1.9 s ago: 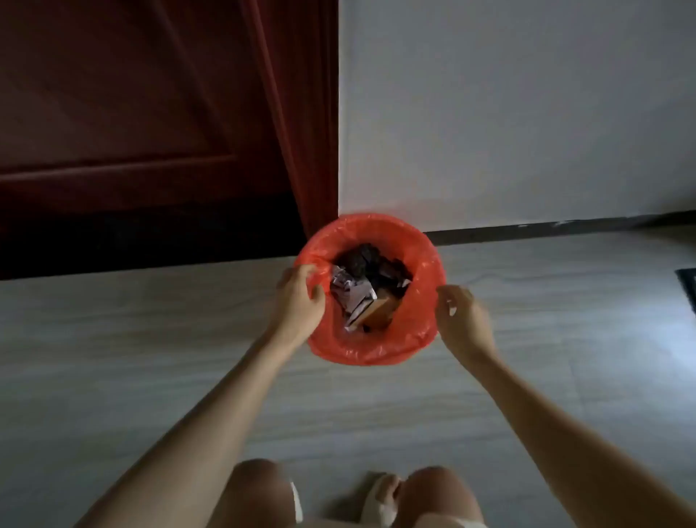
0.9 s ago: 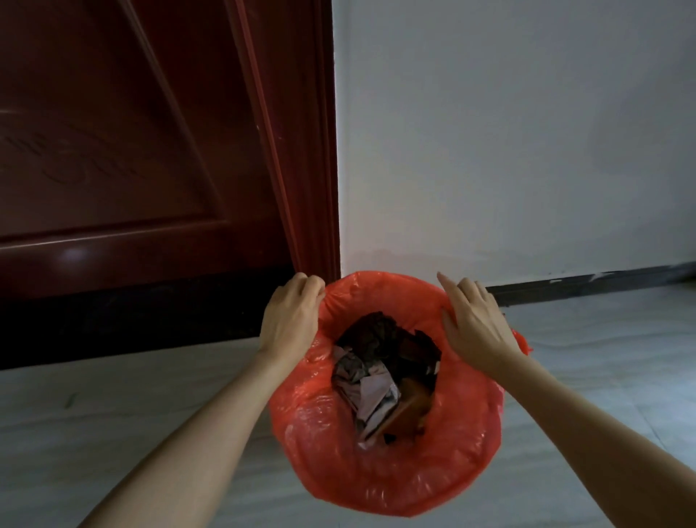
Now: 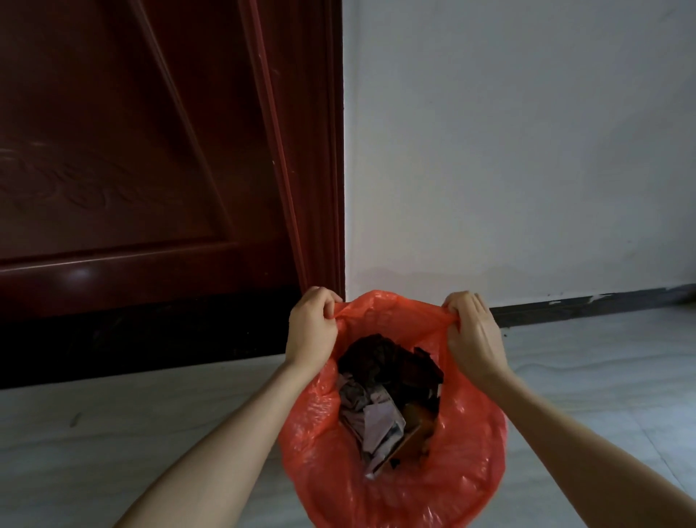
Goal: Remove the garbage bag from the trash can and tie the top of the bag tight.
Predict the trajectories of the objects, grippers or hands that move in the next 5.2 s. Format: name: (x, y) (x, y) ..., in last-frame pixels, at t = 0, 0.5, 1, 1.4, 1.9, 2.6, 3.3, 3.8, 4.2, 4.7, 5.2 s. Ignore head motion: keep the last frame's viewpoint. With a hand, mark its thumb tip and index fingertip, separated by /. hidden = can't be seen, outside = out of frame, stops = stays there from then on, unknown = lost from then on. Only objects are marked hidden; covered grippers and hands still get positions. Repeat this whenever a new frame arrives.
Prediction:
red plastic garbage bag: (391, 412) (390, 404) (403, 396) (408, 400) (407, 396) (173, 331) (63, 514) (51, 525) outside (87, 506) (105, 482)
left hand: (322, 319)/(326, 317) (346, 309)/(360, 300) (332, 378)/(312, 331) (323, 371)/(299, 345) (345, 345)/(348, 346) (105, 221)/(105, 235) outside outside outside outside (82, 419)/(77, 393)
right hand: (460, 330)/(448, 318) (458, 318)/(432, 286) (462, 360)/(456, 327) (488, 372)/(498, 366) (470, 341)/(464, 348) (250, 212)/(230, 219) (151, 335)/(135, 304) (182, 423)/(196, 337) (141, 462)/(155, 436) (205, 393)/(209, 371) (119, 496)/(154, 383)

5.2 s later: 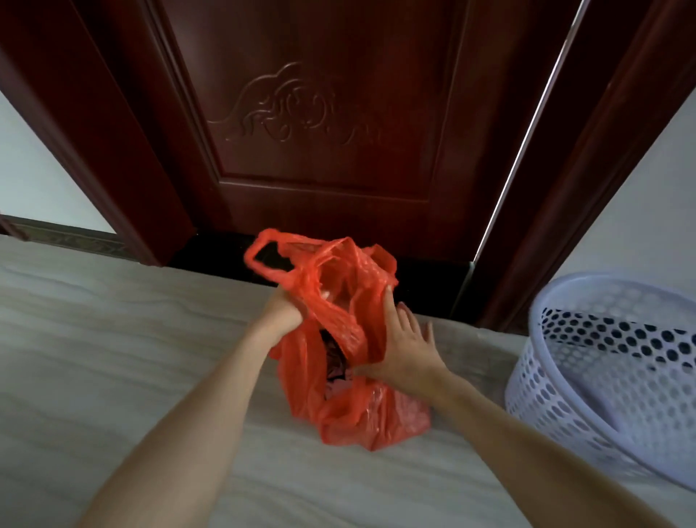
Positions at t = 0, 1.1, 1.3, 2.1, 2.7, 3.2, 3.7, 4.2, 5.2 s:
red plastic garbage bag: (348, 348) (382, 372) (383, 383) (382, 398) (385, 398) (389, 399) (389, 398) (393, 407) (398, 410)
left hand: (324, 298)/(319, 278) (324, 326)/(325, 321) (304, 313)/(320, 313) (342, 338)/(341, 337) (345, 333)/(343, 342) (358, 337)/(350, 330) (345, 339)/(340, 331) (355, 323)/(357, 336) (384, 361)/(382, 334)
right hand: (351, 365)/(389, 286) (463, 309)/(451, 313) (468, 338)/(464, 341) (455, 326)/(457, 335) (436, 339)/(435, 336) (417, 329)/(419, 338) (431, 326)/(426, 333) (423, 343)/(424, 356) (409, 343)/(399, 342)

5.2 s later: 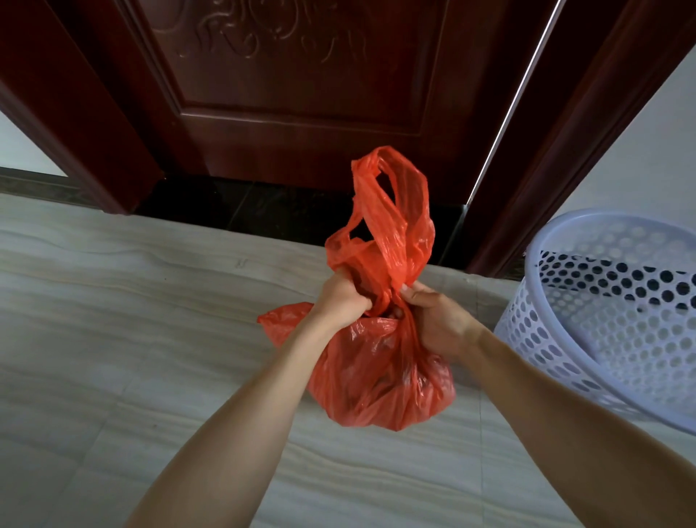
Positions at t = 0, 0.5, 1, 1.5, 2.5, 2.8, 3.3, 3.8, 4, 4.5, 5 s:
red plastic garbage bag: (381, 354) (376, 352) (371, 358) (364, 345) (381, 361) (381, 357) (378, 339) (380, 346) (376, 356) (367, 386) (377, 380)
left hand: (367, 305)/(365, 277) (339, 282)/(336, 280) (373, 303)/(373, 295) (334, 317)/(345, 315) (372, 328)/(366, 324) (360, 315)/(354, 324) (345, 306)/(346, 311) (304, 340)/(301, 365) (298, 349)/(307, 357) (314, 300)/(357, 291) (403, 337)/(358, 312)
right hand: (394, 286)/(382, 285) (397, 283)/(388, 278) (376, 284)/(375, 278) (374, 306)/(352, 312) (389, 312)/(392, 312) (386, 299)/(376, 314) (391, 284)/(378, 275) (421, 284)/(418, 281) (416, 296)/(400, 290) (403, 325)/(388, 321) (405, 322)/(381, 312)

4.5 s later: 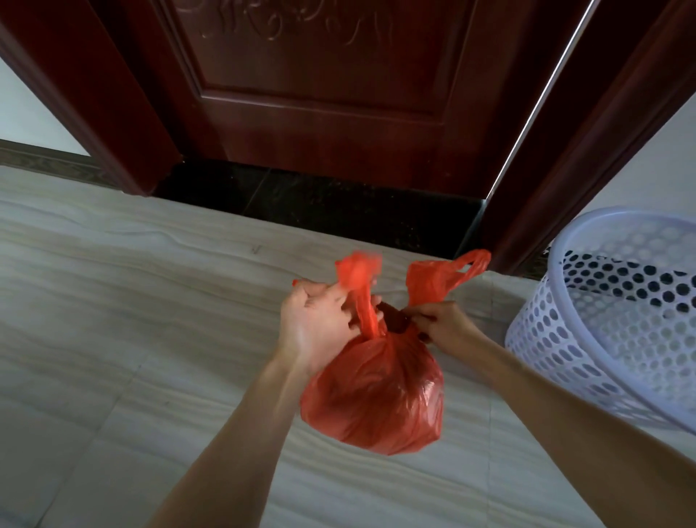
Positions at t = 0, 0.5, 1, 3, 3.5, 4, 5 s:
red plastic garbage bag: (377, 376) (387, 370) (388, 374) (371, 351) (380, 355) (382, 357) (373, 354)
left hand: (329, 286)/(373, 279) (416, 329)/(371, 302) (382, 304)/(368, 294) unknown
right hand: (416, 317)/(401, 312) (419, 314)/(395, 302) (407, 303)/(411, 271) (389, 307)/(374, 298) (396, 304)/(386, 300) (403, 302)/(391, 297) (361, 299)/(366, 251)

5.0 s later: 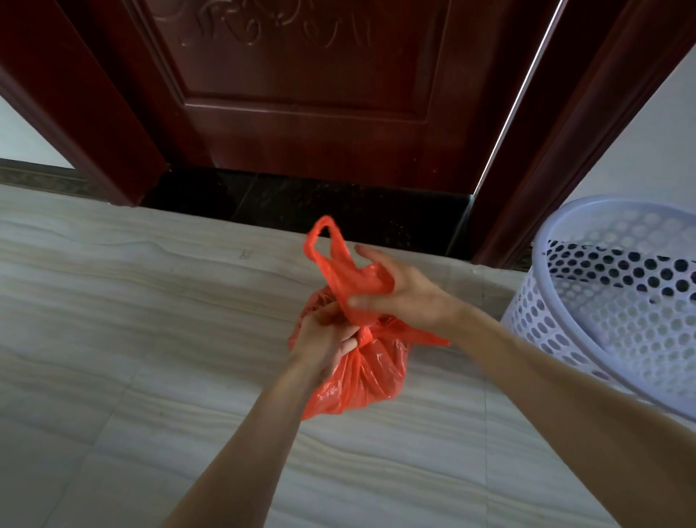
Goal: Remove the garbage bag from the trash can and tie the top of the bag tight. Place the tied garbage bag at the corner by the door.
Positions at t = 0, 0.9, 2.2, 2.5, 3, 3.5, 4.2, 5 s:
red plastic garbage bag: (364, 354) (344, 345) (364, 377) (359, 376) (336, 352) hidden hidden hidden
left hand: (366, 323)/(370, 301) (331, 334)/(339, 306) (333, 346)/(339, 340) (326, 355)/(330, 349) (275, 395)/(256, 374) unknown
right hand: (349, 300)/(353, 252) (385, 289)/(374, 286) (444, 303)/(440, 293) (453, 296)/(446, 294) (355, 301)/(349, 318) unknown

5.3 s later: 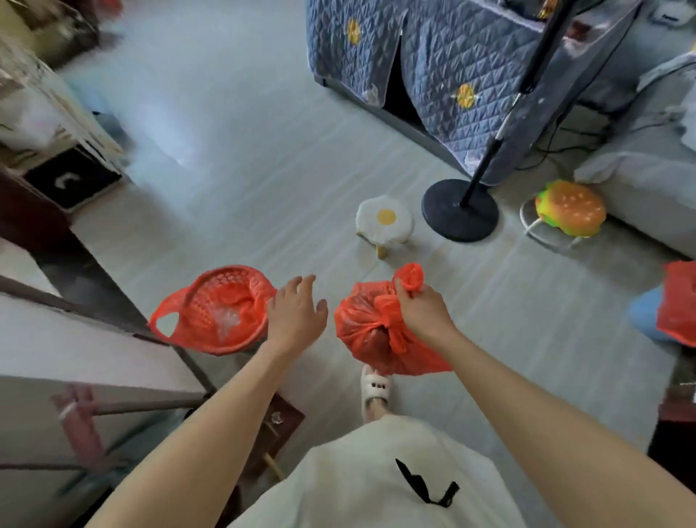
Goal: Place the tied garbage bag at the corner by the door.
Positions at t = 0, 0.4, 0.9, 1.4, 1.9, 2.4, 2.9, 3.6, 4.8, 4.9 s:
red plastic garbage bag: (383, 327) (347, 164) (284, 45) outside outside outside outside outside outside outside
left hand: (321, 302)/(310, 276) (291, 168)/(276, 158) (236, 40)/(226, 36) outside outside outside outside outside outside outside
right hand: (400, 277)/(397, 296) (356, 117)/(357, 143) (289, 5)/(294, 28) outside outside outside outside outside outside outside

